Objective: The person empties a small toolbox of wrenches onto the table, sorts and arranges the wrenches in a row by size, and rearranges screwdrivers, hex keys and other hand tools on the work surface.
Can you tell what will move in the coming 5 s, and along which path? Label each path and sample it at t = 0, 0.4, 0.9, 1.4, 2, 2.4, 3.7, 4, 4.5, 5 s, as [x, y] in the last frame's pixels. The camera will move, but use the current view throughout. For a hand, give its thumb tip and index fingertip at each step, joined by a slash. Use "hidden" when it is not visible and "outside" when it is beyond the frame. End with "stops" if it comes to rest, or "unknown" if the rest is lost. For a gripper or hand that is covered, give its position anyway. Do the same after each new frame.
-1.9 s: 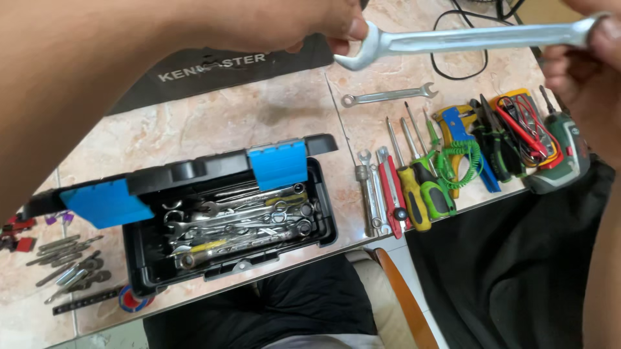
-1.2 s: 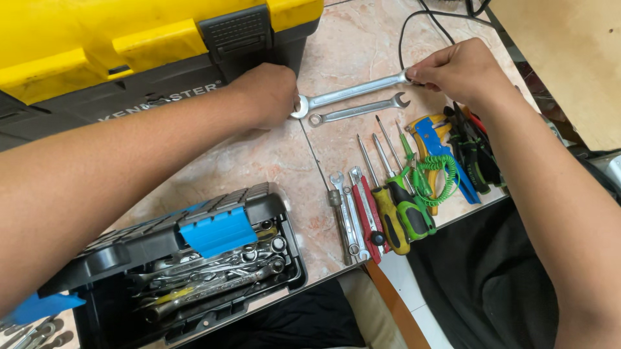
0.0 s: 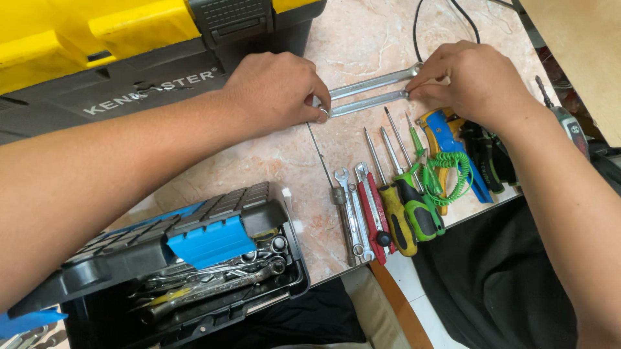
largest silver combination wrench: [369, 84] [365, 90] [357, 115] stops
dull silver combination wrench: [369, 102] [368, 111] [358, 133] stops
small black toolbox with blue latches: [177, 271] [177, 271] [177, 271] [177, 271] [204, 299] [207, 292] [157, 174] [141, 186] [117, 213] [121, 212]
long bright combination wrench: hidden hidden hidden hidden hidden hidden hidden [96, 231] [165, 246] [138, 348]
left hand: [321, 120]/[320, 105] [323, 127]/[319, 96] [287, 138]/[309, 110] outside outside outside/[95, 347] [62, 204]/[46, 199] [77, 225]/[60, 212] [30, 315]/[20, 288] [73, 335]/[28, 310]
right hand: [417, 96]/[416, 85] [412, 89]/[413, 76] [424, 101]/[407, 95] [312, 294]/[307, 272] [256, 279]/[257, 252] [252, 287]/[251, 263] [209, 184]/[208, 163] [183, 179]/[182, 165] [248, 244]/[248, 237] [255, 346]/[248, 330]

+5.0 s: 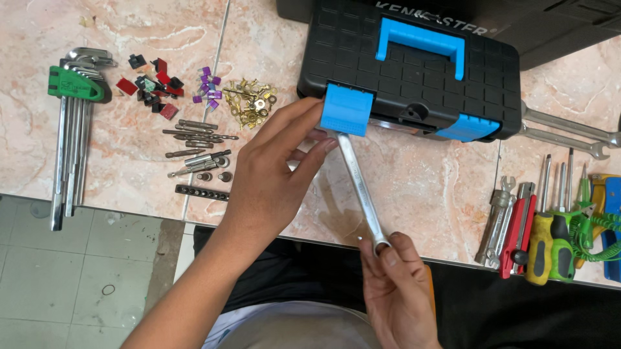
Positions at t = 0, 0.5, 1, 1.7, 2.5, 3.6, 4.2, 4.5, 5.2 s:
small black toolbox with blue latches: [412, 78] [412, 78] [412, 78] [412, 78] [412, 78] [422, 67] [421, 50] [424, 48] [427, 52]
long bright combination wrench: [359, 186] [310, 202] [301, 204] [302, 189] [303, 186] [308, 183] stops
left hand: [329, 145]/[330, 104] [312, 160]/[317, 120] [306, 159]/[309, 140] [309, 151]/[309, 126] [306, 146]/[304, 124] [323, 46]/outside outside outside outside/[321, 32]
right hand: [390, 252]/[388, 237] [310, 278]/[311, 252] [286, 276]/[293, 252] [289, 256]/[293, 234] [343, 241]/[347, 222] [536, 106]/[620, 48] [456, 141]/[460, 123] [458, 140]/[460, 123] [480, 128]/[486, 105]

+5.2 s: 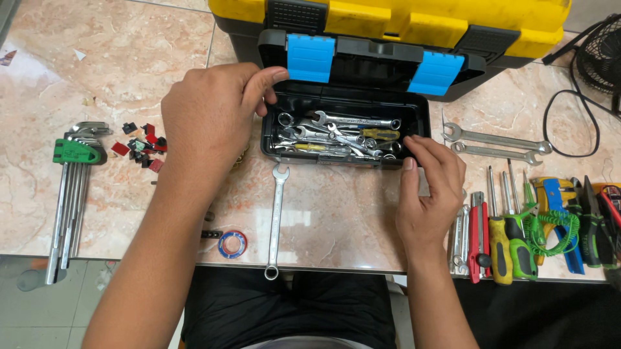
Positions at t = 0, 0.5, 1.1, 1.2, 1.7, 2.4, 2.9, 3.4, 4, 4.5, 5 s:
medium silver combination wrench: [357, 121] [357, 121] [357, 121] [357, 121] [357, 121] [357, 123] [358, 126] [362, 122] [324, 222] [296, 229] [295, 230]
left hand: [285, 69]/[265, 103] [294, 52]/[284, 42] [308, 25]/[280, 39] [305, 34]/[284, 39] [301, 66]/[277, 80] [312, 127]/[298, 123] [302, 127]/[293, 124] [320, 117]/[304, 116] [302, 196]/[298, 167] [283, 205]/[289, 186] [288, 208]/[291, 177]
right hand: [408, 160]/[407, 142] [418, 139]/[417, 122] [370, 171]/[370, 160] [367, 171]/[369, 160] [358, 198]/[358, 190] [401, 132]/[405, 119] [404, 129]/[404, 126] [406, 127]/[410, 122] [349, 282]/[354, 254] [293, 288]/[297, 259] [294, 285]/[295, 258]

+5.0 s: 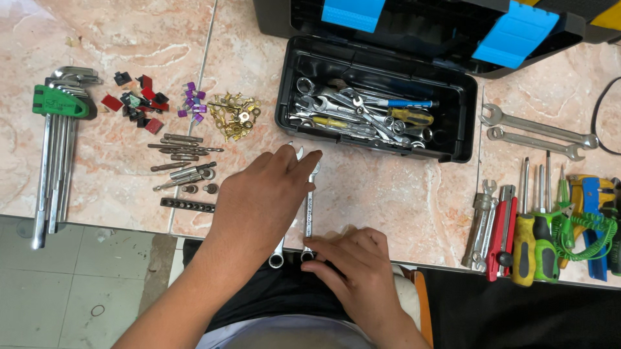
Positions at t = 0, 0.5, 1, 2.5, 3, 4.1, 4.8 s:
long bright combination wrench: [278, 247] [282, 207] [270, 206] [262, 199] [270, 208] stops
medium silver combination wrench: [310, 211] [305, 213] [293, 211] [273, 213] [287, 217] stops
shortest silver combination wrench: hidden hidden hidden hidden hidden [387, 175] [306, 207]
left hand: [306, 188]/[313, 155] [280, 237]/[287, 199] [269, 233]/[274, 195] [267, 237]/[283, 205] [364, 118]/[354, 109] [335, 181]/[331, 164] [289, 251]/[293, 236]
right hand: [305, 269]/[309, 242] [309, 247]/[311, 216] [294, 244]/[297, 212] [331, 228]/[331, 208] [408, 138]/[413, 133] [430, 190]/[436, 175] [326, 184]/[322, 173]

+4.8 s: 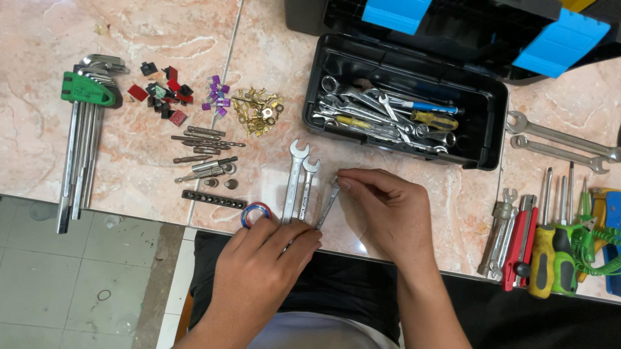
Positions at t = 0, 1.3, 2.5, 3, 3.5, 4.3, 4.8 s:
small silver combination wrench: hidden hidden [437, 175] [334, 219] [329, 218] [332, 209] [332, 209]
left hand: [307, 251]/[313, 235] [345, 91]/[354, 90] [412, 137]/[415, 139] [315, 205]/[305, 207] [314, 202]/[305, 201] [373, 97]/[378, 88] [369, 83]/[368, 85]
right hand: [346, 184]/[342, 171] [425, 132]/[426, 115] [444, 227]/[458, 198] [321, 258]/[334, 246] [320, 254]/[331, 242] [458, 133]/[464, 117] [413, 126]/[416, 119]

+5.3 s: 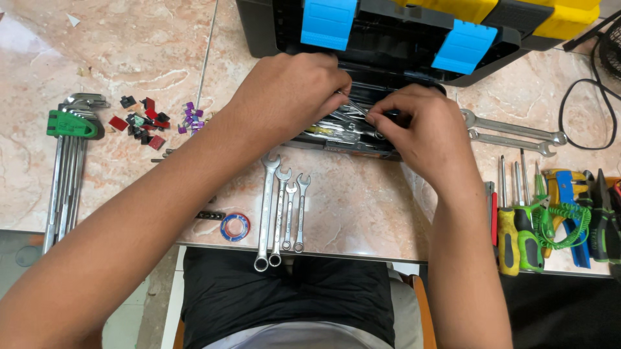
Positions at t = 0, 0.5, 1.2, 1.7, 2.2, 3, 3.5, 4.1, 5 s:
thin small silver combination wrench: [357, 107] [349, 189] [307, 217] [301, 222] [302, 213] stops
clear and yellow tester screwdriver: [330, 132] [330, 132] [330, 132] [330, 132] [330, 132] [330, 132] [325, 124] [328, 115] [324, 219]
left hand: [342, 99]/[335, 91] [345, 168]/[333, 151] [314, 188]/[311, 186] [285, 187]/[299, 178] [279, 246]/[290, 227] [288, 109]/[291, 110] [300, 124]/[292, 118] [302, 117]/[295, 112] [292, 217]/[320, 190]
right hand: [374, 118]/[375, 110] [360, 221]/[363, 200] [306, 251]/[308, 238] [297, 265]/[303, 237] [300, 257]/[303, 230] [369, 131]/[369, 122] [362, 132]/[365, 114] [355, 125]/[356, 108] [315, 264]/[331, 250]

